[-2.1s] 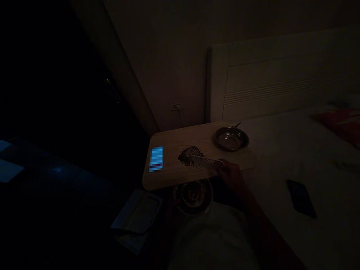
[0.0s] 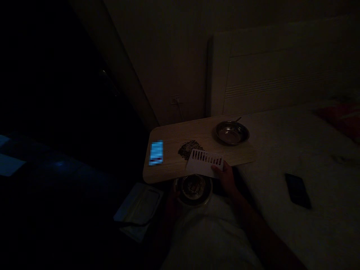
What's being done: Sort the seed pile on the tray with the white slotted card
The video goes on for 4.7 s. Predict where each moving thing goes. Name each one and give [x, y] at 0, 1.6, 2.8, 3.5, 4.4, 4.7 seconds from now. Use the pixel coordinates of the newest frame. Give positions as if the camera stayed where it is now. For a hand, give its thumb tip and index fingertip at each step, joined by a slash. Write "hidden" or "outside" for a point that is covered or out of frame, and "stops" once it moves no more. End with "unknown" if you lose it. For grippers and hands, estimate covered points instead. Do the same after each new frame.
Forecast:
white slotted card: [204, 163] [225, 154] [215, 157] [212, 159] stops
right hand: [213, 166]/[213, 162] [232, 157]/[232, 155] [222, 160]/[221, 157] [221, 162]/[219, 160] stops

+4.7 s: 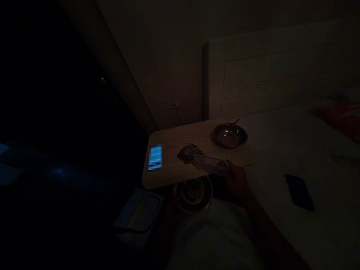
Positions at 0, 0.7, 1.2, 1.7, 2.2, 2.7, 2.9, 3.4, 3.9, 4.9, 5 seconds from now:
right hand: [219, 168]/[218, 165] [220, 168]/[219, 163] [222, 169]/[222, 168] [220, 171]/[219, 169] [221, 171]/[220, 169] [218, 170]/[217, 168] [218, 170]/[217, 169] [217, 170]/[217, 169] stops

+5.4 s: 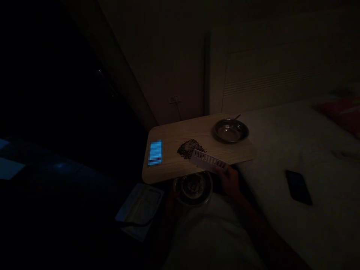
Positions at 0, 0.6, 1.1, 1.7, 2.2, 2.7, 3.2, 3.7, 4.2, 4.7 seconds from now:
white slotted card: [208, 161] [208, 161] [205, 167] [224, 155] [219, 158] [218, 159] [222, 159] [219, 162] [217, 161] [214, 151]
right hand: [217, 167]/[215, 166] [216, 166]/[214, 164] [213, 170]/[212, 170] [232, 160]/[232, 158] [229, 162]/[227, 160] [227, 163]/[225, 161] [230, 163]/[229, 163] [228, 166]/[228, 165] [226, 165]/[226, 163] [223, 155]/[222, 154]

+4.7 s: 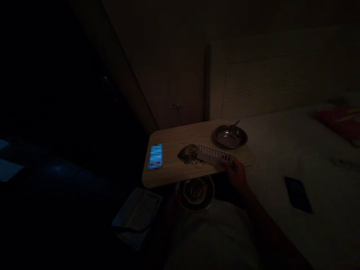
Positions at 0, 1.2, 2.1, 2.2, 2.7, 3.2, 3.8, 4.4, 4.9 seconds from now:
white slotted card: [214, 156] [217, 150] [214, 152] [214, 152] [214, 155] [214, 157] [214, 160] [216, 163] [214, 170]
right hand: [222, 160]/[221, 159] [223, 158]/[223, 154] [221, 157]/[221, 152] [221, 157]/[221, 153] [220, 158]/[220, 155] [221, 160]/[220, 158] [222, 163]/[221, 161] [224, 167]/[224, 165] [223, 172]/[222, 171]

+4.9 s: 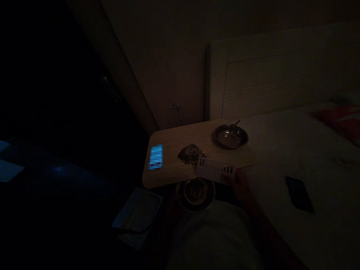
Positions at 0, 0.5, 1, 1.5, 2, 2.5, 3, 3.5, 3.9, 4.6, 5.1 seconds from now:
white slotted card: [215, 170] [217, 164] [213, 164] [212, 164] [210, 166] [212, 167] [210, 170] [217, 164] [216, 167] [218, 164] [218, 162]

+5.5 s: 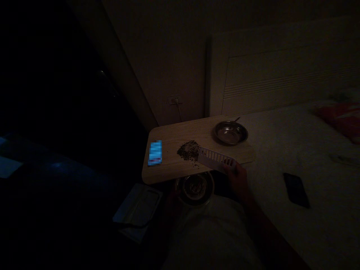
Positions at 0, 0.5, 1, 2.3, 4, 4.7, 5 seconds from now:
white slotted card: [216, 160] [218, 163] [214, 166] [210, 167] [215, 161] [221, 154] [223, 154]
right hand: [224, 165]/[224, 163] [226, 168]/[226, 166] [222, 169]/[222, 169] [219, 170]/[218, 170] [223, 165]/[223, 163] [227, 161]/[226, 159] [229, 160]/[229, 159]

